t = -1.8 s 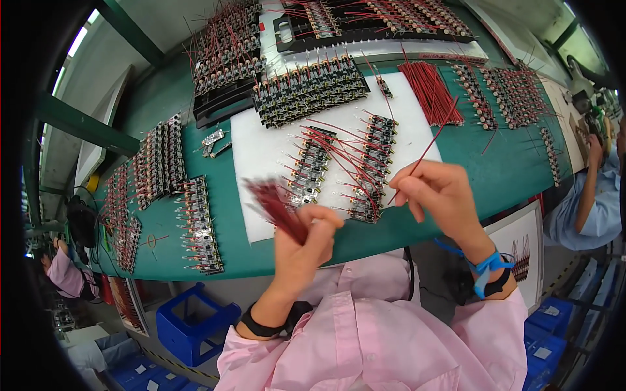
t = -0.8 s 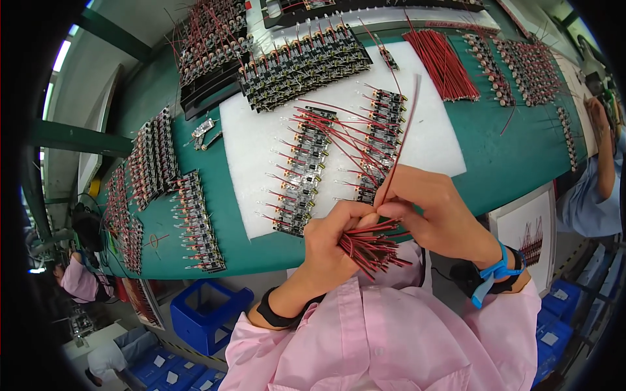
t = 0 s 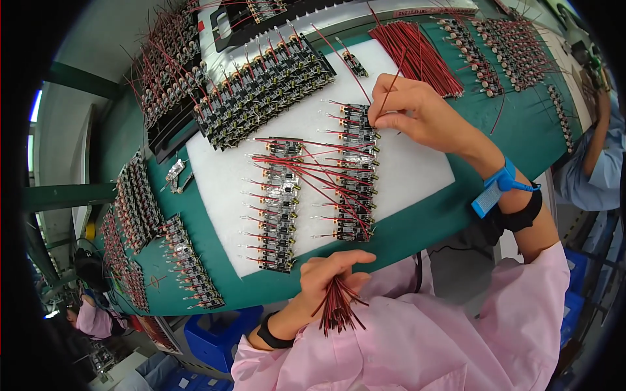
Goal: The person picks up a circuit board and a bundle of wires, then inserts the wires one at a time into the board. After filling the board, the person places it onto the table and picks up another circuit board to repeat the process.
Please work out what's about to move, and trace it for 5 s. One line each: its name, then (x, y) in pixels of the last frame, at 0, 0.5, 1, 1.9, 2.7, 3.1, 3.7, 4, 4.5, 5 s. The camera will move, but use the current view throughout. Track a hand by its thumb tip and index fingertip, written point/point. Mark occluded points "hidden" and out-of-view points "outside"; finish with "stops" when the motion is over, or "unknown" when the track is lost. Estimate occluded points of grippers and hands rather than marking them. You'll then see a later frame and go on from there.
bundle of red wires: (337, 303) (337, 304) (335, 304) (333, 304) (337, 303) (334, 302) (281, 271) (282, 260) (280, 278) (283, 279)
circuit board strip with red wires: (356, 173) (356, 173) (356, 173) (356, 173) (356, 173) (356, 173) (356, 173) (356, 173) (368, 172) (380, 161)
single red wire: (390, 86) (388, 90) (384, 93) (381, 106) (321, 96) (316, 105) stops
left hand: (366, 271)/(368, 255) (371, 274)/(371, 255) (370, 275)/(370, 256) (362, 277)/(368, 259) (373, 282)/(371, 260) (371, 276)/(367, 263) (314, 265)/(316, 244) (316, 265)/(315, 236) (315, 276)/(321, 249) (317, 277)/(324, 253)
right hand: (384, 125)/(380, 121) (382, 126)/(377, 121) (380, 127)/(377, 124) (380, 129)/(378, 125) (373, 127)/(379, 118) (375, 126)/(378, 118) (384, 268)/(368, 257) (375, 256)/(353, 240) (384, 236)/(375, 240) (410, 214)/(401, 218)

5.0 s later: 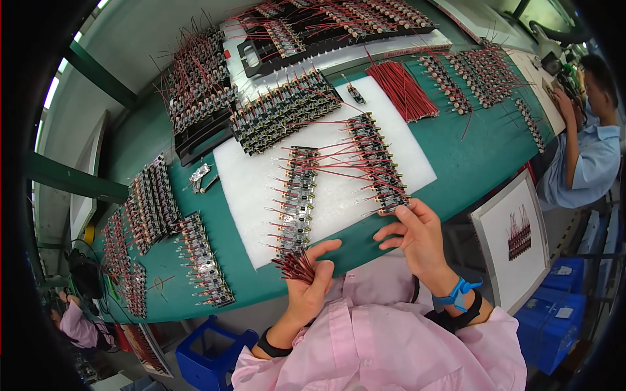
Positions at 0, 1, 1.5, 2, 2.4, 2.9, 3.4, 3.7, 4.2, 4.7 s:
bundle of red wires: (297, 268) (329, 262) (347, 257) (351, 253) (341, 256) (325, 267) (326, 266) (328, 267) (332, 267) (334, 270)
circuit board strip with red wires: (378, 163) (523, 178) (522, 151) (521, 135) stops
left hand: (329, 263)/(333, 245) (359, 259)/(362, 245) (376, 255)/(377, 241) (379, 254)/(381, 239) (372, 255)/(374, 241) (360, 261)/(364, 248) (355, 261)/(361, 247) (356, 261)/(363, 248) (360, 262)/(367, 250) (361, 262)/(368, 251)
right hand: (403, 205)/(397, 210) (535, 215)/(529, 208) (536, 183)/(530, 180) (536, 165)/(531, 163) (542, 166)/(538, 172) (523, 124)/(528, 123) (522, 117)/(526, 117) (518, 105)/(519, 105) (489, 84)/(489, 83) (470, 68)/(479, 76)

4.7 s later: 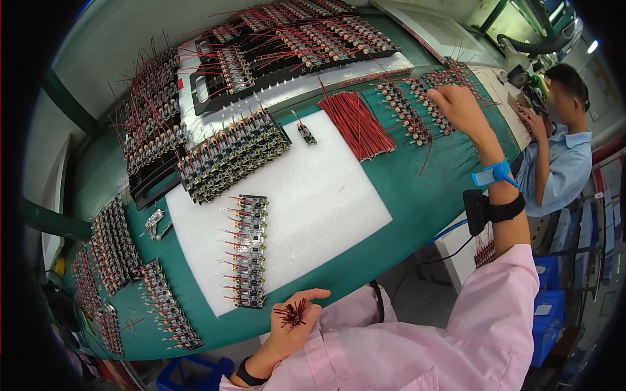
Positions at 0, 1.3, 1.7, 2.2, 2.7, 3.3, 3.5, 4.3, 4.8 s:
bundle of red wires: (292, 315) (194, 364) (117, 366) (108, 344) (110, 353) (127, 366) (130, 374) (122, 382) (180, 314)
circuit board strip with red wires: (110, 329) (110, 329) (110, 329) (114, 334) (113, 337) (120, 343) (122, 348) (119, 350) (257, 253)
left hand: (319, 306)/(324, 295) (200, 352)/(211, 355) (125, 359)/(131, 361) (119, 347)/(123, 352) (123, 348)/(127, 360) (136, 356)/(140, 360) (136, 361)/(139, 364) (134, 368)/(137, 371) (225, 306)/(230, 308)
right hand: (432, 95)/(441, 102) (373, 263)/(381, 262) (336, 310)/(341, 312) (317, 324)/(326, 327) (316, 324)/(322, 326) (321, 333)/(327, 334) (319, 336)/(325, 337) (292, 356)/(294, 354) (274, 318)/(266, 305)

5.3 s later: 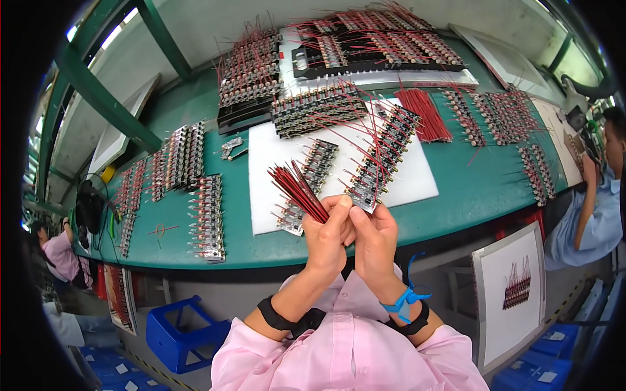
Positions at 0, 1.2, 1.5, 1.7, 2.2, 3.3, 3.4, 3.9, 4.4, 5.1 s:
bundle of red wires: (302, 195) (292, 216) (297, 217) (303, 220) (330, 230) (323, 230) (322, 229) (324, 228) (318, 224) (322, 244)
circuit board strip with red wires: (383, 156) (477, 200) (504, 222) (507, 227) (479, 215) (379, 188) (379, 188) (376, 182) stops
left hand: (346, 199)/(351, 204) (337, 227)/(344, 234) (337, 229)/(342, 235) (345, 233)/(348, 237) (369, 248)/(369, 253) (350, 248)/(363, 242) (350, 246)/(365, 243) (349, 244)/(365, 242) (347, 236)/(362, 230) (352, 247)/(355, 229)
right hand: (358, 209)/(357, 196) (486, 258)/(478, 237) (509, 271)/(503, 252) (512, 270)/(507, 254) (490, 268)/(483, 248) (380, 247)/(372, 244) (386, 252)/(380, 251) (390, 217)/(394, 216) stops

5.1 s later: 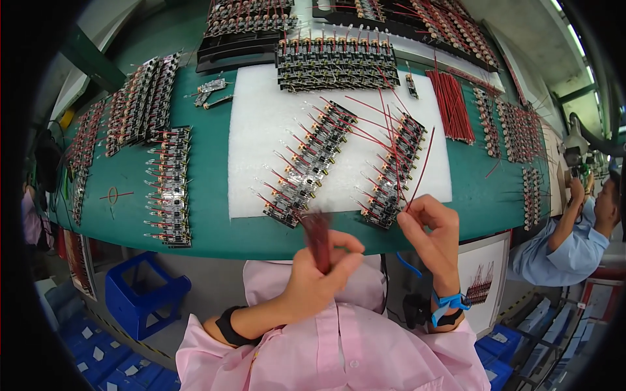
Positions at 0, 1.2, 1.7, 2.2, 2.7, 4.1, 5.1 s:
bundle of red wires: (318, 240) (280, 224) (274, 217) (361, 269) (327, 241) (379, 218) (382, 225)
single red wire: (424, 168) (478, 195) (430, 215) (403, 212) (373, 207) (445, 200) (451, 212)
left hand: (357, 252)/(360, 226) (341, 228)/(339, 234) (333, 240)/(336, 248) (341, 283)/(342, 278) (363, 251)/(371, 245) (384, 241)/(384, 239) (380, 248)/(381, 237)
right hand: (401, 217)/(408, 220) (439, 227)/(436, 231) (413, 254)/(415, 257) (417, 293)/(413, 287) (376, 267)/(378, 259) (402, 244)/(399, 240) (396, 243)/(399, 240)

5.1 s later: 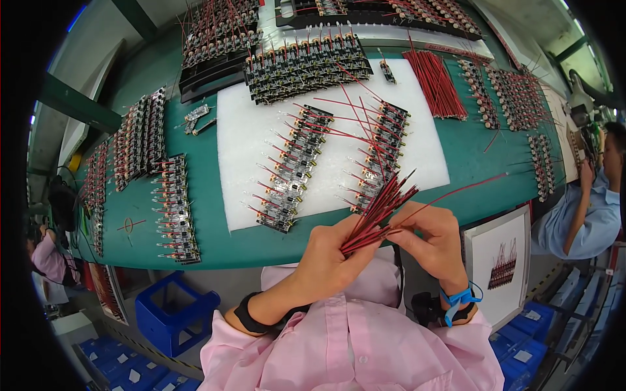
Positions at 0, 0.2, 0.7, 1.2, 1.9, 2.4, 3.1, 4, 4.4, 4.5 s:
bundle of red wires: (375, 217) (370, 214) (314, 224) (311, 226) (343, 213) (366, 209) (348, 196) (327, 209) stops
single red wire: (445, 195) (441, 195) (431, 146) (409, 131) (440, 152) (432, 176) (452, 199) (440, 152) (438, 157) (439, 159)
left hand: (375, 241)/(376, 230) (374, 239)/(376, 230) (343, 237)/(348, 236) (343, 238)/(348, 234) (360, 225)/(363, 218) (377, 233)/(381, 224) (377, 220)/(382, 223) (352, 228)/(359, 218) stops
right hand: (390, 234)/(393, 231) (390, 228)/(394, 221) (399, 182)/(403, 179) (398, 184)/(402, 181) (405, 200)/(407, 195) (394, 230)/(394, 222) (394, 228)/(393, 217) (402, 182)/(401, 178) stops

